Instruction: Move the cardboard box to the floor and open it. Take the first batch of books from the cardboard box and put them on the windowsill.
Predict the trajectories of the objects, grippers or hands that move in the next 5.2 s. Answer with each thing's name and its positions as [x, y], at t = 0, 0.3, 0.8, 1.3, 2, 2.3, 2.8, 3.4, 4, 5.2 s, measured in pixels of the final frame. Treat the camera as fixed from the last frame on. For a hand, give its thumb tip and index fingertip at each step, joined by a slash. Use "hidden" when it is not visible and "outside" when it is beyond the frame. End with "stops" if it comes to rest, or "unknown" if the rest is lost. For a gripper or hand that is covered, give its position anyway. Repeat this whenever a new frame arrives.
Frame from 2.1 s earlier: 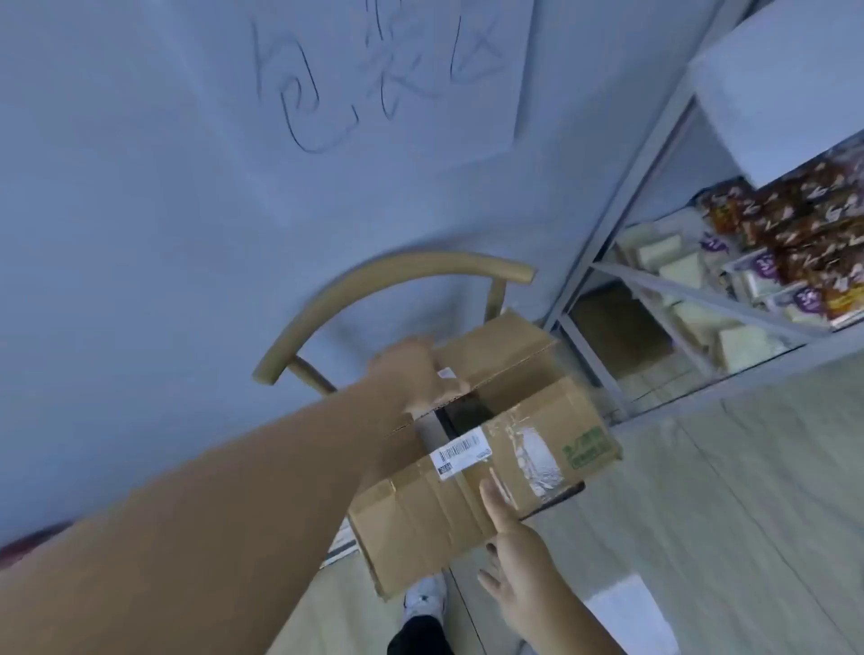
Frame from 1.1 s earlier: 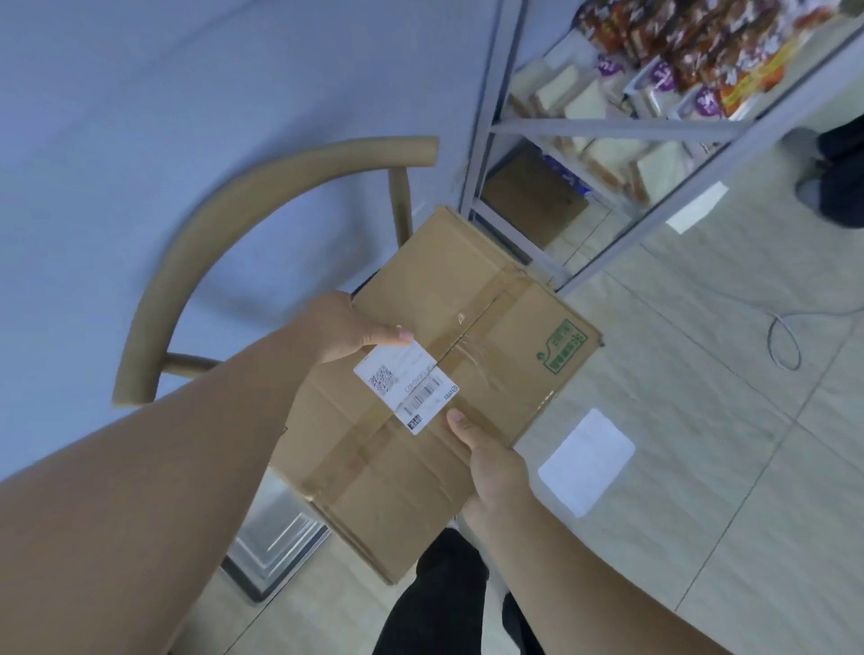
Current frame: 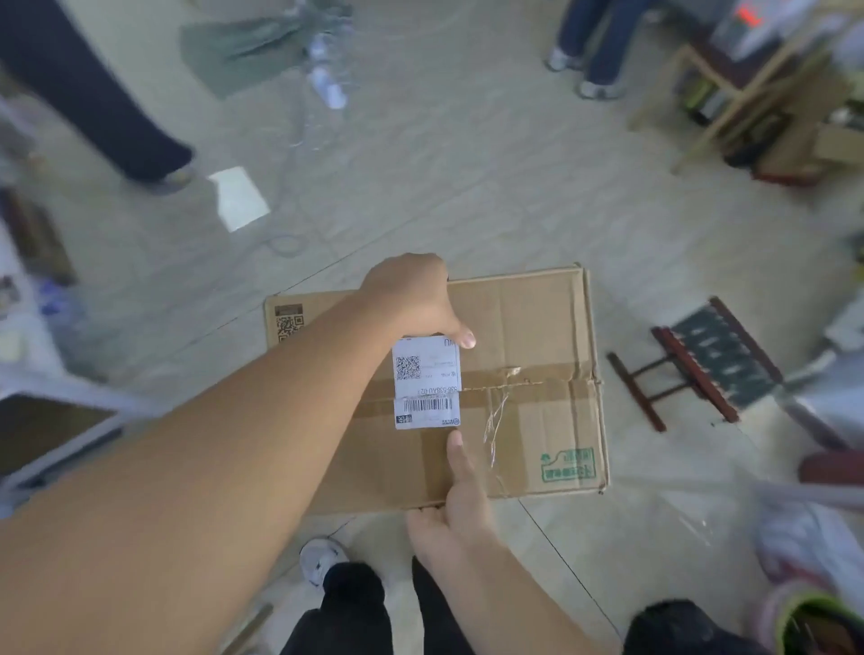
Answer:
brown cardboard box: [435, 389] [668, 378] [847, 361] outside [800, 353] [796, 348] [805, 342] [836, 329] [804, 340] [814, 351]
book stack with white and lime cover (作文起步): hidden hidden hidden hidden hidden hidden hidden [825, 319] [825, 319] [766, 317]
left hand: [475, 347]/[431, 315] [735, 350]/[692, 311] outside outside [831, 351]/[818, 325] [827, 347]/[813, 328] [794, 345]/[830, 319] [855, 271]/outside [792, 318]/[785, 328] [741, 314]/[732, 305]
right hand: [445, 432]/[424, 440] [646, 418]/[615, 421] [823, 379]/[771, 374] outside/[856, 350] [787, 360]/[769, 359] [788, 356]/[765, 359] [771, 361]/[773, 369] [826, 336]/[823, 348] [795, 355]/[801, 372] [765, 326]/[756, 354]

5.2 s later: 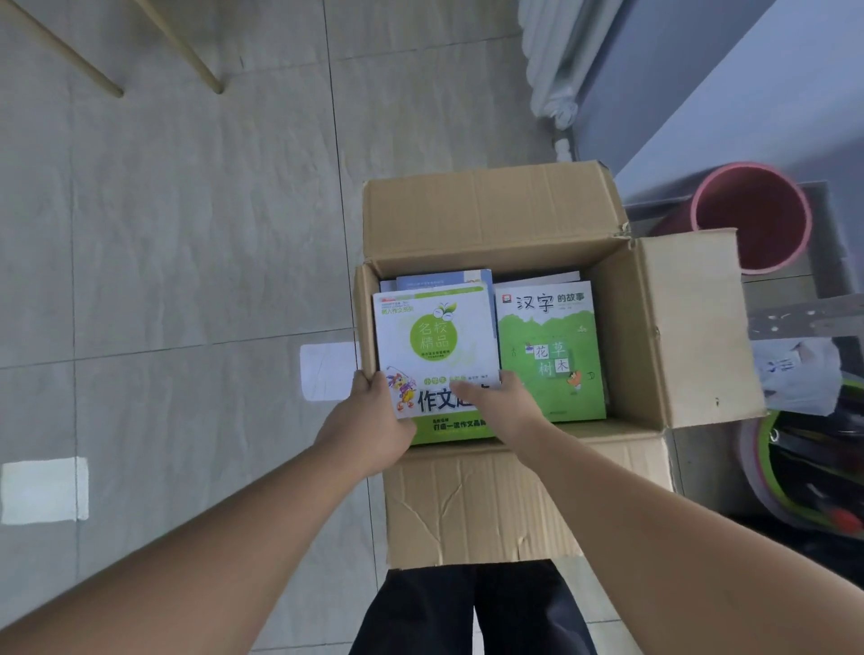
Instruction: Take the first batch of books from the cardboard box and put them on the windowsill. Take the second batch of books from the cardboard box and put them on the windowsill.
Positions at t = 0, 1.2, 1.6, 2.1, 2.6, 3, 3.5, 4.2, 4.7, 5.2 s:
book stack with white and lime cover (作文起步): [437, 359] [571, 329] hidden hidden hidden hidden hidden hidden hidden hidden
left hand: [404, 417]/[390, 389] [535, 325]/[512, 333] unknown
right hand: [448, 380]/[487, 376] [588, 373]/[570, 351] unknown

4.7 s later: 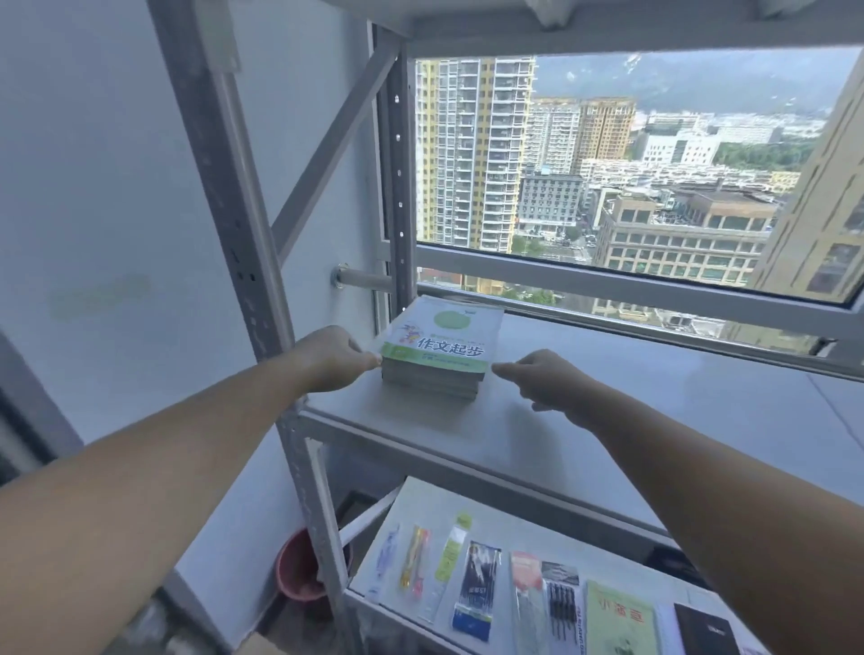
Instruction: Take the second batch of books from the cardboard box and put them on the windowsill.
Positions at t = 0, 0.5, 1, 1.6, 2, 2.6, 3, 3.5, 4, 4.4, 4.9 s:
book stack with green cover (汉字的故事): outside outside outside outside outside outside outside outside outside outside [556, 614]
left hand: [378, 358]/[354, 369] [270, 577]/[233, 579] outside outside outside outside outside outside outside outside [511, 595]/[488, 535]
right hand: [494, 365]/[532, 382] [376, 515]/[391, 529] outside outside outside outside outside outside outside outside/[212, 640] [569, 599]/[567, 516]

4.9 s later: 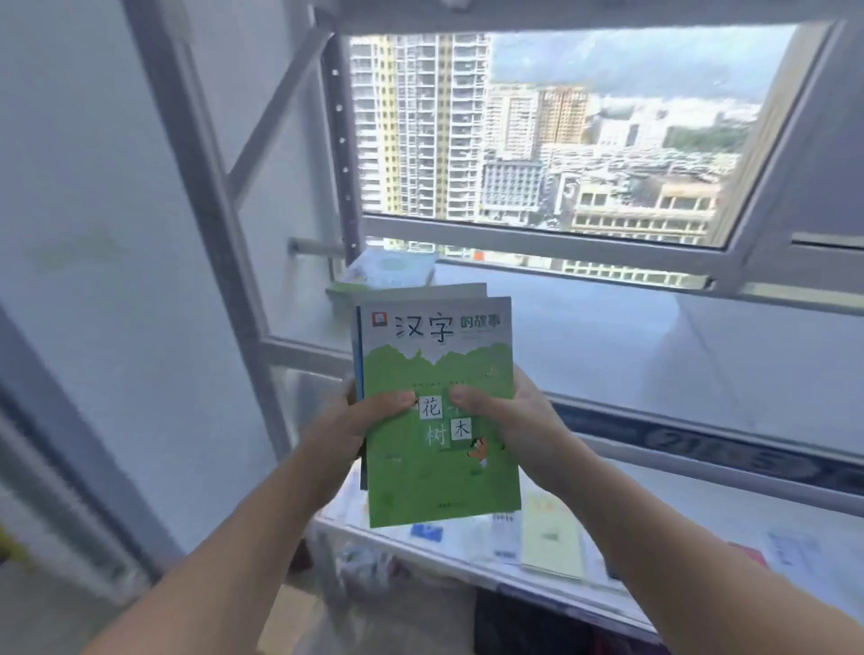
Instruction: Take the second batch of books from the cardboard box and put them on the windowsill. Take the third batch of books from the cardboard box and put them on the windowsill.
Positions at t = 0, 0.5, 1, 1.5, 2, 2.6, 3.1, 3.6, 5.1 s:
book stack with green cover (汉字的故事): [437, 408] [553, 301] [515, 294] [513, 269] [504, 289] [491, 295] stops
left hand: [410, 405]/[403, 387] [527, 310]/[513, 285] [500, 323]/[489, 306] [498, 269]/[488, 276] [476, 283]/[476, 296] [466, 258]/[462, 258] [302, 333]/[296, 328] outside outside
right hand: [443, 395]/[459, 369] [561, 307]/[572, 283] [516, 314]/[539, 299] [521, 275]/[525, 281] [521, 310]/[519, 312] [531, 265]/[544, 256] [373, 303]/[369, 295] [178, 518]/[185, 504] outside

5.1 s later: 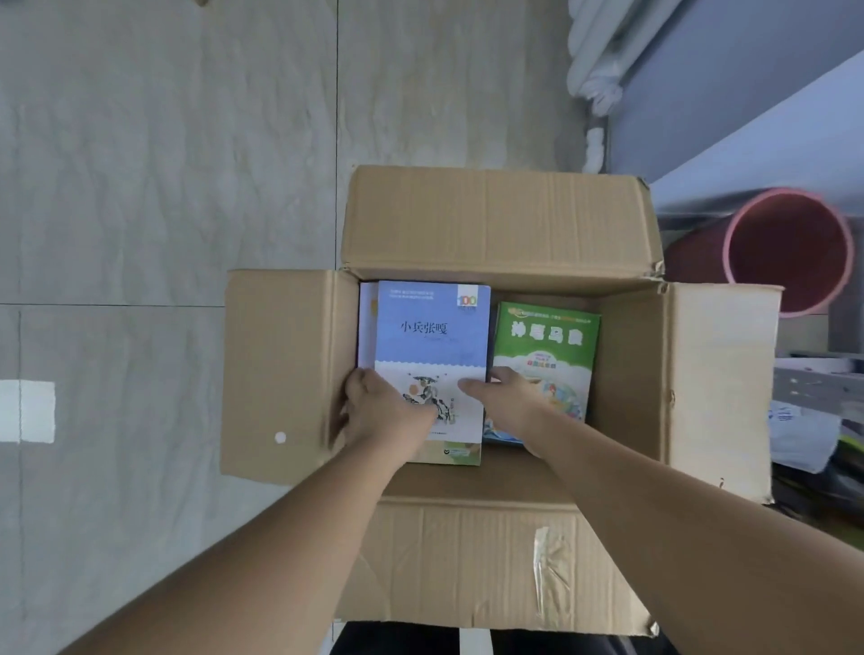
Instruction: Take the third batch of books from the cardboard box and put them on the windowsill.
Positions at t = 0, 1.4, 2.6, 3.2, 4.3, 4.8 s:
book stack with blue and white cover (小兵张嘎): [427, 367] [489, 388] hidden hidden hidden hidden
left hand: [427, 404]/[371, 373] [477, 408]/[449, 386] unknown
right hand: [460, 374]/[486, 370] [513, 405]/[492, 368] unknown

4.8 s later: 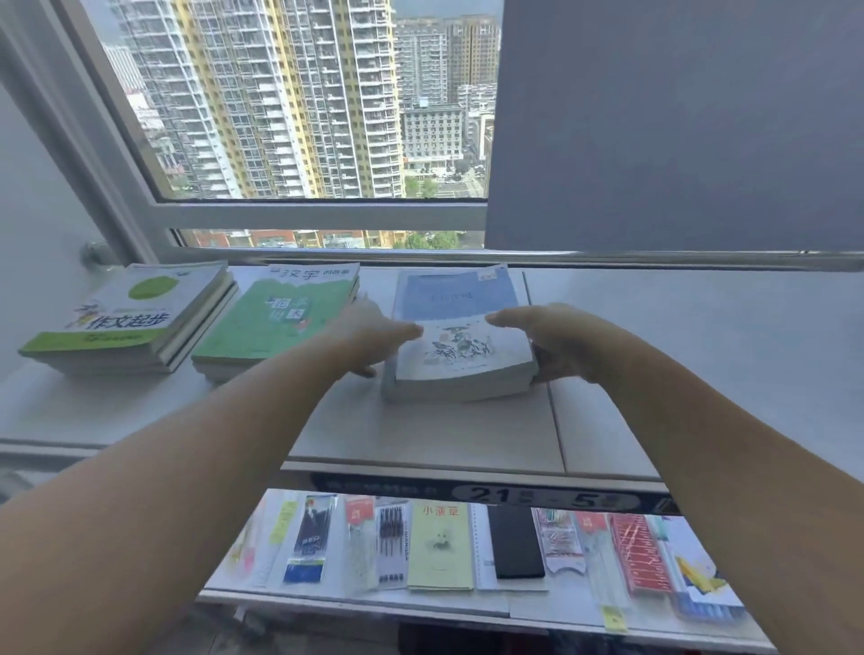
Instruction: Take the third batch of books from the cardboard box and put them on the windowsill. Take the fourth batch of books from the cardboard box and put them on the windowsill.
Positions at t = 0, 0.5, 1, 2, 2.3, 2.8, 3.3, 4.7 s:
left hand: [420, 323]/[389, 339] [252, 352]/[244, 357] outside outside outside outside outside outside
right hand: [486, 323]/[504, 343] [337, 311]/[369, 293] outside outside outside outside outside outside

